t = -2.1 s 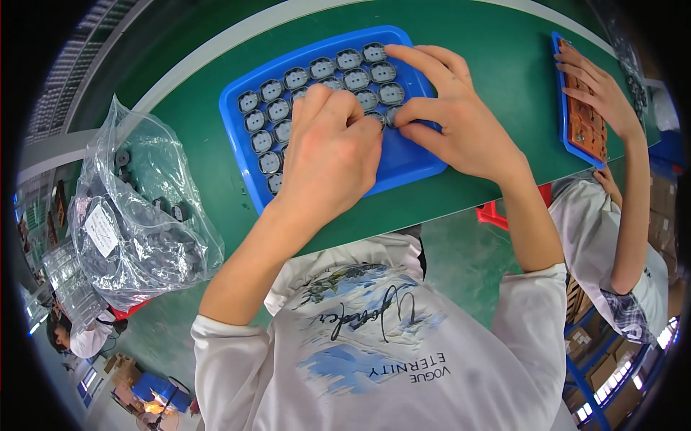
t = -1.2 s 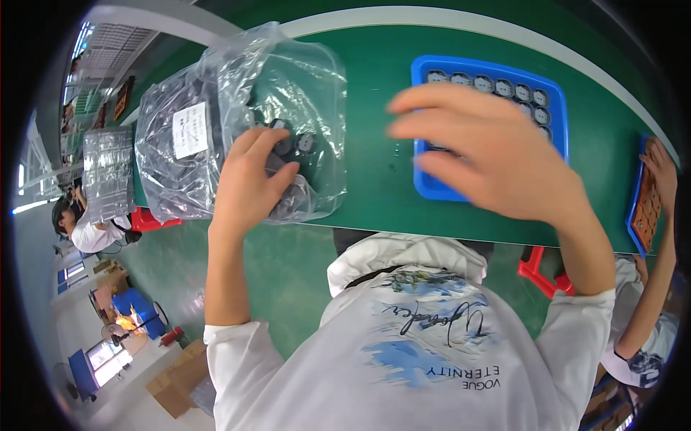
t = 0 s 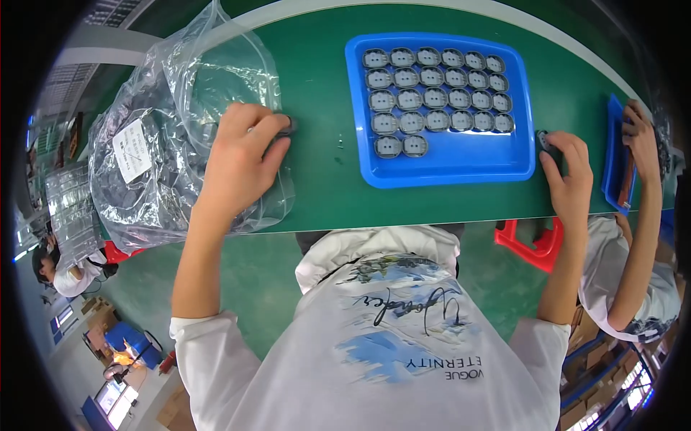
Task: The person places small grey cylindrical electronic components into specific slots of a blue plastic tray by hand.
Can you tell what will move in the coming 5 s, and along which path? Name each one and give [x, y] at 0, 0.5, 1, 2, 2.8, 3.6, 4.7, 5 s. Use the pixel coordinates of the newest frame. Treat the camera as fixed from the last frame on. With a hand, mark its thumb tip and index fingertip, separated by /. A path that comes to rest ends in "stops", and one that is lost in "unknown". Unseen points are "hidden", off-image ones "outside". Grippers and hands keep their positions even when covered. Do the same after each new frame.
grey cylindrical component: [286, 126] [440, 150] [438, 144] stops
grey cylindrical component: [544, 141] [544, 136] [462, 148] [462, 141] stops
grey cylindrical component: hidden hidden hidden hidden hidden [193, 115] [310, 152] [289, 162]
grey cylindrical component: hidden hidden hidden hidden hidden [242, 164] [540, 171] [530, 166]
left hand: [280, 136]/[281, 119] [424, 164]/[434, 158] [427, 157]/[428, 151] [243, 161]/[236, 137] [229, 160]/[226, 148] [194, 115]/[190, 117] [309, 166]/[317, 153] [293, 176]/[296, 151]
right hand: [548, 157]/[550, 145] [543, 144]/[547, 140] [470, 157]/[475, 153] [540, 131]/[538, 114] [258, 200]/[241, 176] [245, 176]/[246, 155] [532, 204]/[545, 173] [538, 188]/[547, 167]

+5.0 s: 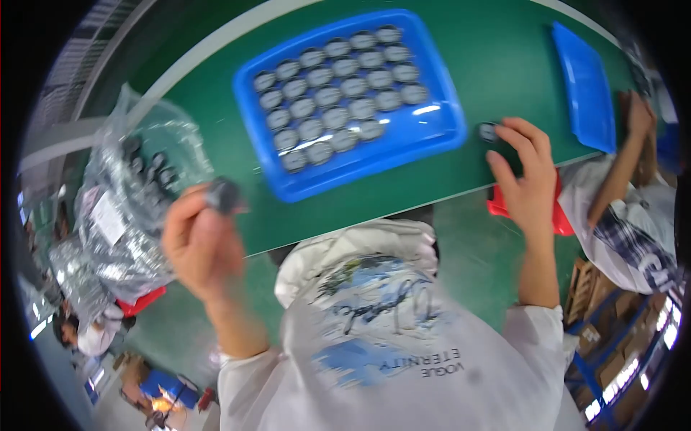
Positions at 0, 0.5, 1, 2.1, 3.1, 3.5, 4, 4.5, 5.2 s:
blue plastic tray: [349, 102] [349, 102] [349, 102] [349, 102] [349, 102] [353, 95] outside outside outside
blue plastic tray: [585, 88] [585, 88] [585, 88] [585, 88] [585, 88] [585, 88] [585, 88] [585, 88] [517, 64]
grey cylindrical component: [222, 195] [321, 191] [373, 171] [403, 123] stops
grey cylindrical component: [488, 131] [451, 210] [375, 327] [424, 117] stops
left hand: [221, 209]/[217, 188] [275, 202]/[296, 180] [337, 182]/[354, 161] [403, 132]/[405, 122] [281, 123]/[266, 95] [206, 136]/[233, 106] [164, 16]/[191, 15] [222, 3]/outside [219, 19]/[197, 2]
right hand: [503, 154]/[505, 128] [445, 252]/[457, 229] [395, 326]/[418, 318] [445, 124]/[447, 121] [476, 97]/[467, 72] [450, 84]/[442, 57] outside outside [490, 106]/[503, 73]

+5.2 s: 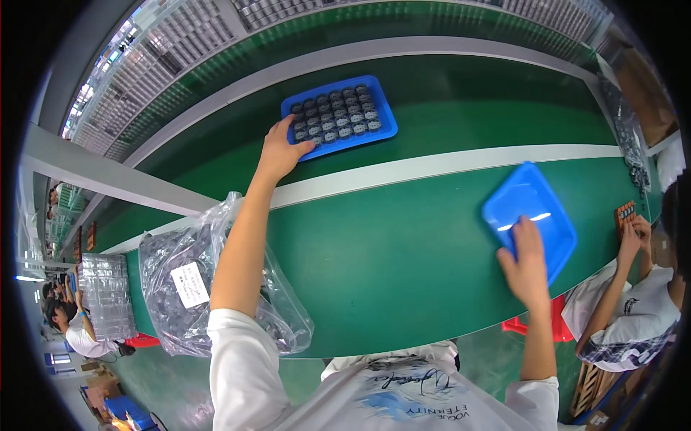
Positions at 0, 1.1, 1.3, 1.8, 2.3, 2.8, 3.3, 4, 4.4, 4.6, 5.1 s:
blue plastic tray: [339, 116] [301, 123] stops
blue plastic tray: [529, 223] [391, 291] stops
clear plastic bag of grey components: [216, 282] [216, 282] [221, 288] [214, 284] [237, 287] [234, 292] [219, 276] stops
handful of grey components: hidden hidden hidden hidden hidden hidden [223, 279] [417, 286] [421, 306] stops
handful of grey components: hidden hidden hidden hidden hidden hidden hidden [251, 240] [240, 249] [348, 281] [376, 289]
left hand: [310, 145]/[290, 115] [287, 294]/[283, 273] [260, 311]/[251, 294] [173, 247]/[172, 257] [178, 255]/[165, 247] [158, 263]/[154, 265] [254, 347]/[239, 326] [268, 248]/[253, 225] [244, 250]/[239, 241] [353, 278]/[355, 264] [364, 294]/[369, 277]
right hand: [506, 254]/[518, 226] [346, 343]/[332, 320] [282, 300]/[264, 297] [258, 262]/[240, 250] [257, 314]/[225, 280] [252, 315]/[225, 288] [238, 291]/[225, 266] [424, 294]/[420, 254] [428, 291]/[418, 253] [430, 287]/[416, 251] [433, 291]/[413, 265]

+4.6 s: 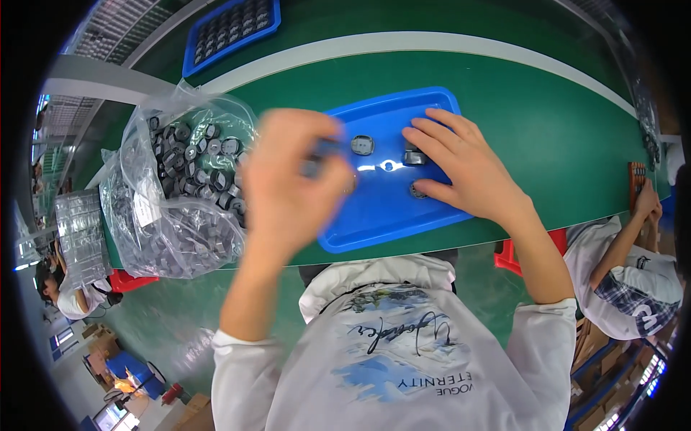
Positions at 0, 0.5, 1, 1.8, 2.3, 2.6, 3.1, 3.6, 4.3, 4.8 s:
handful of grey components: [320, 156] [358, 177] hidden hidden hidden hidden hidden hidden hidden hidden
grey cylindrical component: hidden [350, 181] [342, 166] [330, 136] stops
grey cylindrical component: hidden hidden [379, 153] [349, 132] stops
grey cylindrical component: hidden [340, 219] [340, 219] [340, 219] [340, 219] [344, 211] [337, 176] [336, 169] [335, 156] [335, 153]
grey cylindrical component: hidden hidden [381, 182] [381, 182] [381, 182] [372, 182] [375, 172] [370, 179] [365, 160] [356, 152]
left hand: [327, 155]/[329, 132] [343, 185]/[350, 161] [337, 179]/[337, 160] [332, 150]/[320, 139] [324, 172]/[316, 151] [342, 212]/[338, 196] [335, 192]/[337, 170] [333, 186]/[336, 174] [331, 172]/[333, 160] [334, 167]/[333, 157]
right hand: [427, 185]/[410, 133] [432, 185]/[407, 146] [401, 169]/[384, 150] [370, 145]/[366, 137] [381, 156]/[374, 143] [386, 194]/[369, 172] [381, 185]/[371, 160] [373, 179]/[376, 162] [378, 177]/[377, 161] [368, 165]/[370, 152]

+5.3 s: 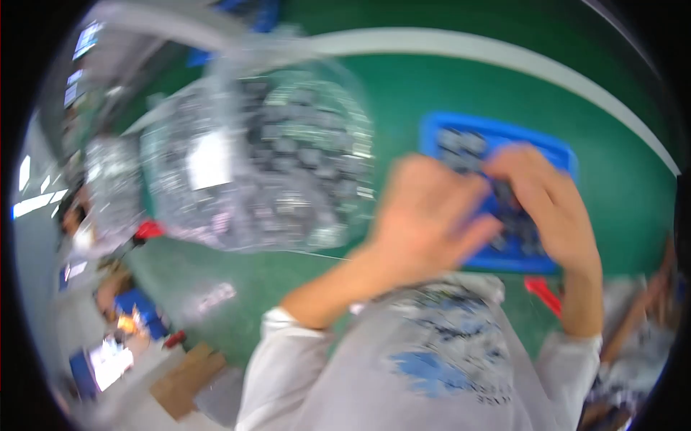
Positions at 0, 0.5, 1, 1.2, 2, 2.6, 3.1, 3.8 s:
grey cylindrical component: hidden hidden hidden hidden [490, 208] [487, 209] [471, 197] [478, 190]
left hand: [482, 215]/[483, 183] [454, 236]/[456, 220] [454, 225]/[451, 211] [462, 221]/[457, 207] [437, 200]/[441, 190] [435, 200]/[437, 185] [437, 199]/[438, 187] [455, 198]/[451, 187]
right hand: [510, 186]/[500, 174] [511, 238]/[512, 203] [539, 207]/[537, 181] [517, 223]/[525, 205] [495, 225]/[490, 211] [497, 223]/[493, 211] [486, 215]/[481, 205] [499, 202]/[496, 194]

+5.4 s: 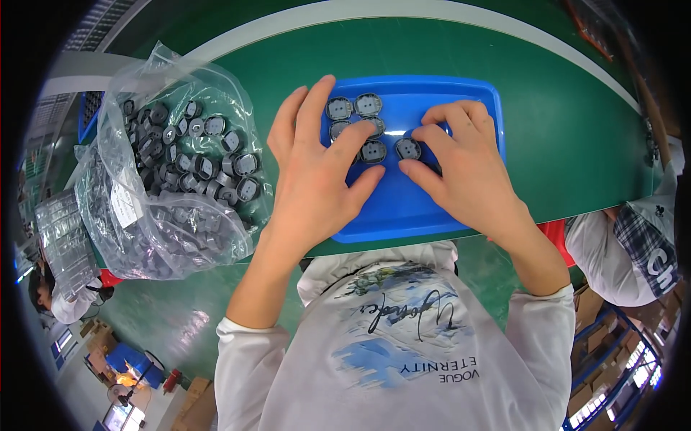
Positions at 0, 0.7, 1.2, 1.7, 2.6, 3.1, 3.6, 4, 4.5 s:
grey cylindrical component: [408, 149] [409, 153] hidden hidden hidden [406, 150] [388, 195] [421, 201] hidden
right hand: [415, 162]/[423, 138] [394, 170]/[395, 128] [386, 174]/[388, 134] [386, 178]/[381, 135] [386, 182]/[380, 134] [415, 162]/[420, 139] [411, 211]/[400, 181] [450, 205]/[444, 179] [422, 201]/[428, 186]

